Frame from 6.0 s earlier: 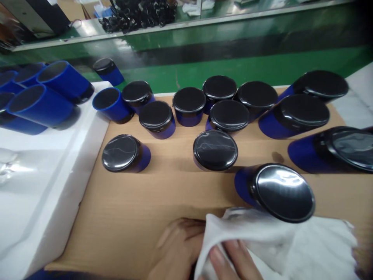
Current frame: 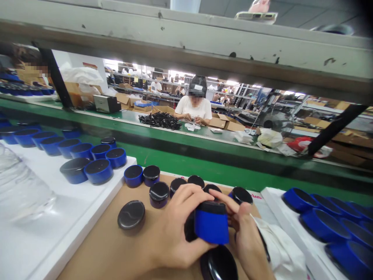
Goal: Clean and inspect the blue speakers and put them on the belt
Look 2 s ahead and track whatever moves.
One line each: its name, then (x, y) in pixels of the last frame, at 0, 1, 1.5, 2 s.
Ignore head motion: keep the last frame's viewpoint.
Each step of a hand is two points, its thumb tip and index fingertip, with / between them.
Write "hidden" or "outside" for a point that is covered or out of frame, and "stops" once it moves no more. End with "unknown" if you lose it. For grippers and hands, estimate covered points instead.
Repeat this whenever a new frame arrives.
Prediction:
blue speaker with black top: (212, 222) (206, 172) (205, 163) (203, 162)
left hand: (215, 241)/(219, 204) (212, 219)/(205, 184) (196, 209)/(195, 191) (188, 198)/(190, 184)

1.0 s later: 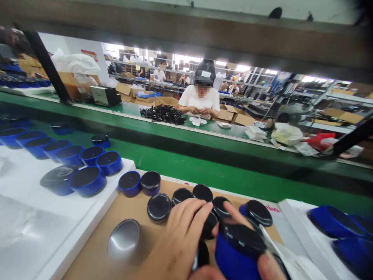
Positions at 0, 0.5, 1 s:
blue speaker with black top: (216, 183) (213, 168) (211, 169)
left hand: (229, 269)/(216, 209) (203, 235)/(202, 210) (194, 220)/(196, 200)

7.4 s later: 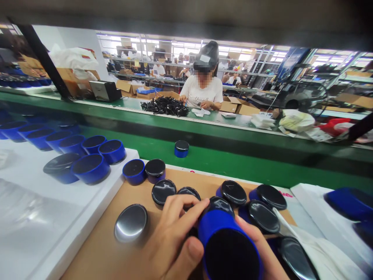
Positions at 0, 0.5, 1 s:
blue speaker with black top: (227, 241) (241, 173) (225, 160)
blue speaker with black top: hidden (207, 240) (216, 247)
left hand: (204, 243)/(216, 200) outside/(202, 215) (219, 276)/(209, 206)

